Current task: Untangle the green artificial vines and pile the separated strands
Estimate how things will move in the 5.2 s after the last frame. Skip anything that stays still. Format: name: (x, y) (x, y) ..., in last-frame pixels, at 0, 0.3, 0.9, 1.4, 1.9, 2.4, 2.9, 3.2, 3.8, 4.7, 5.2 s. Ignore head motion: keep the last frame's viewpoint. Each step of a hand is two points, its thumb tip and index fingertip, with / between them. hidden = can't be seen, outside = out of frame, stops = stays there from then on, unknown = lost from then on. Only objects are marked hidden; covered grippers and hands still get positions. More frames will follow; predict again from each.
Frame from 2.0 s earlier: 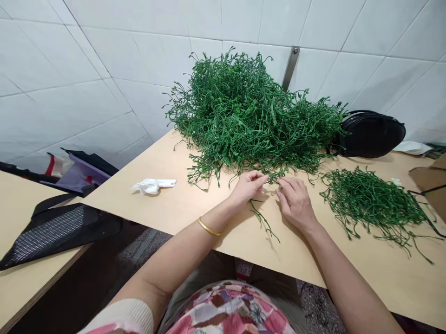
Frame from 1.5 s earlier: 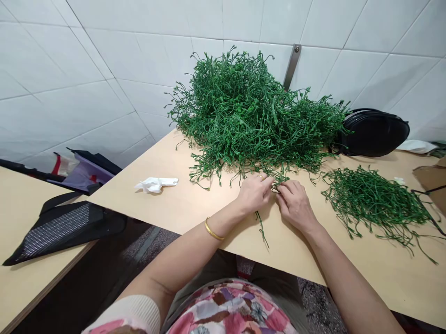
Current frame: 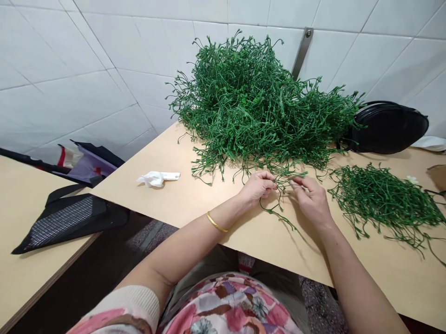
bunch of short green strands: hidden hidden hidden hidden hidden hidden hidden hidden hidden (300, 188) (289, 187)
left hand: (277, 188)/(273, 181) (272, 182)/(266, 176) (276, 185)/(271, 179) (280, 181)/(272, 182) (277, 181)/(272, 183) (281, 183)/(276, 184) (286, 183)/(280, 183) (284, 185)/(277, 186) (279, 182)/(276, 181) (273, 175)/(266, 173) (282, 178)/(274, 181)
right hand: (295, 185)/(290, 181) (301, 188)/(291, 180) (285, 189)/(279, 187) (276, 192)/(276, 184) (278, 191)/(276, 186) (283, 189)/(279, 189) (282, 188)/(284, 185) (281, 188)/(281, 187) (281, 187)/(280, 186) (294, 185)/(292, 187) (285, 187)/(278, 181)

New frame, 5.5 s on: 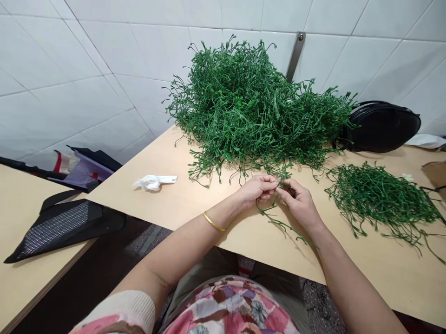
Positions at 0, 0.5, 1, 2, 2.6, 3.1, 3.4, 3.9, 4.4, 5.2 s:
green artificial vine sprig: (270, 212) (273, 212) (268, 211) (273, 218) (273, 218) (273, 220) (272, 228) (269, 235) (279, 218) (292, 243)
bunch of short green strands: (286, 187) (288, 188) (280, 209) (372, 179) hidden hidden hidden hidden hidden hidden
thin green strand: hidden hidden hidden (287, 185) (284, 187) (281, 190) (294, 186) (281, 189) (346, 172) hidden
left hand: (281, 185)/(275, 187) (279, 181)/(273, 185) (276, 177)/(270, 185) (278, 188)/(279, 187) (280, 189)/(279, 192) (279, 192)/(279, 197) (280, 190)/(278, 194) (277, 188)/(277, 193) (267, 182)/(269, 186) (262, 186)/(263, 187)
right hand: (277, 189)/(277, 187) (280, 187)/(280, 194) (276, 205)/(277, 214) (367, 181)/(371, 177) (285, 189)/(285, 194) (283, 189)/(282, 195) (312, 174)/(309, 180) (281, 190)/(279, 196) (330, 175)/(339, 176) (299, 257)/(293, 255)

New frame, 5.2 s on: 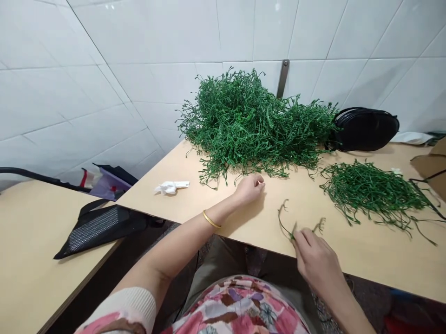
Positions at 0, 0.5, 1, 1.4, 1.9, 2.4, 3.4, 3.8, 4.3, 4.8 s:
green artificial vine sprig: (293, 232) (396, 300) hidden hidden hidden hidden hidden hidden hidden hidden
green artificial vine sprig: hidden hidden hidden hidden hidden (272, 175) (294, 195) (299, 210) (288, 201) (284, 204)
small tangled green vine clump: hidden hidden hidden hidden hidden hidden hidden (275, 200) (258, 186) (268, 182)
left hand: (264, 185)/(265, 187) (272, 178)/(272, 178) (274, 187)/(276, 187) (252, 172)/(259, 154) (250, 147)/(261, 135) (251, 130)/(256, 126) (259, 163)/(265, 159) (274, 198)/(271, 202) (255, 175)/(245, 183) (256, 184)/(265, 175)
right hand: (299, 243)/(294, 243) outside (322, 294)/(307, 274) (271, 183)/(272, 184) (276, 179)/(282, 181) (279, 195)/(288, 204) (303, 215)/(296, 214) (314, 228)/(310, 223) (310, 225)/(308, 223) (289, 214)/(285, 197)

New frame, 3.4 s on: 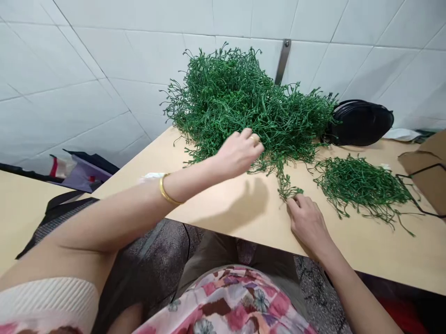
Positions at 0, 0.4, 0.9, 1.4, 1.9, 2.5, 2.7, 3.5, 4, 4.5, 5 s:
green artificial vine sprig: (287, 188) (291, 203) (280, 195) (277, 198) (296, 197) (294, 219) (287, 211) (292, 201) (282, 189) (281, 171) (284, 175)
small tangled green vine clump: hidden (267, 194) (252, 179) (263, 175) (263, 175) (263, 175) (263, 175) (230, 184) (220, 180) stops
left hand: (253, 155)/(260, 150) (266, 191)/(263, 195) (248, 168)/(237, 176) (248, 177)/(258, 167) (251, 165)/(259, 158) (265, 172)/(264, 172) (274, 181)/(275, 183) (257, 193)/(253, 193) (275, 195)/(274, 194) (283, 184)/(282, 183) (287, 177)/(282, 177)
right hand: (294, 209)/(288, 207) (305, 221)/(301, 216) (301, 218)/(299, 216) (281, 208)/(279, 190) (310, 216)/(307, 211) (305, 230)/(296, 225) (295, 224)/(286, 220) (312, 211)/(312, 203) (288, 190)/(290, 193) (299, 168)/(298, 171) (293, 172)/(290, 175)

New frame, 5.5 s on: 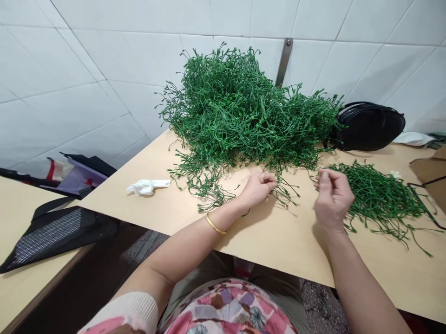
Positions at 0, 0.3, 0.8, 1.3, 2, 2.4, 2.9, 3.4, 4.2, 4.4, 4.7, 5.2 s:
green artificial vine sprig: (280, 191) (281, 197) (280, 196) (282, 199) (282, 198) (284, 200) (283, 200) (285, 200) (278, 199) (277, 201) (282, 197) (277, 192)
bunch of short green strands: hidden hidden hidden hidden hidden hidden hidden hidden hidden (285, 203) (297, 191) (372, 176)
left hand: (278, 185)/(277, 188) (282, 187)/(278, 192) (273, 187)/(274, 193) (279, 189)/(277, 195) (276, 189)/(277, 192) (276, 193)/(276, 200) (278, 188)/(275, 197) (281, 192)/(278, 198) (275, 193)/(272, 197) (273, 194)/(271, 198) (287, 190)/(278, 194) (275, 190)/(269, 194)
right hand: (325, 175)/(319, 172) (286, 188)/(279, 180) (282, 187)/(286, 195) (281, 188)/(279, 190) (282, 190)/(278, 185) (285, 182)/(286, 191) (286, 183)/(282, 186) (286, 182)/(290, 191) (283, 188)/(289, 196) (285, 195)/(290, 204) (294, 181)/(295, 191) (354, 171)/(376, 167)

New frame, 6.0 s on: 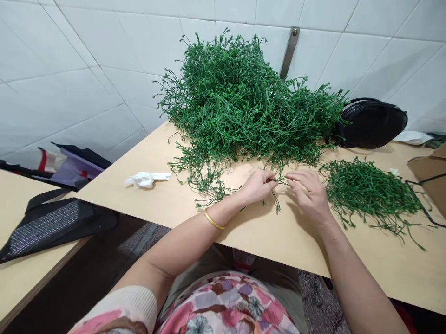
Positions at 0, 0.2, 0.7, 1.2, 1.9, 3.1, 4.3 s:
green artificial vine sprig: (278, 190) (279, 192) (277, 193) (270, 184) (285, 195) (288, 190) (283, 182)
left hand: (277, 183)/(270, 188) (280, 185)/(275, 191) (276, 186)/(279, 189) (264, 181)/(266, 181) (282, 184)/(282, 190) (283, 184)/(280, 187) (282, 187)/(276, 192)
right hand: (292, 182)/(286, 180) (286, 184)/(280, 182) (285, 187)/(278, 185) (288, 190)/(284, 193) (288, 181)/(286, 189) (289, 177)/(290, 185) (288, 179)/(285, 176)

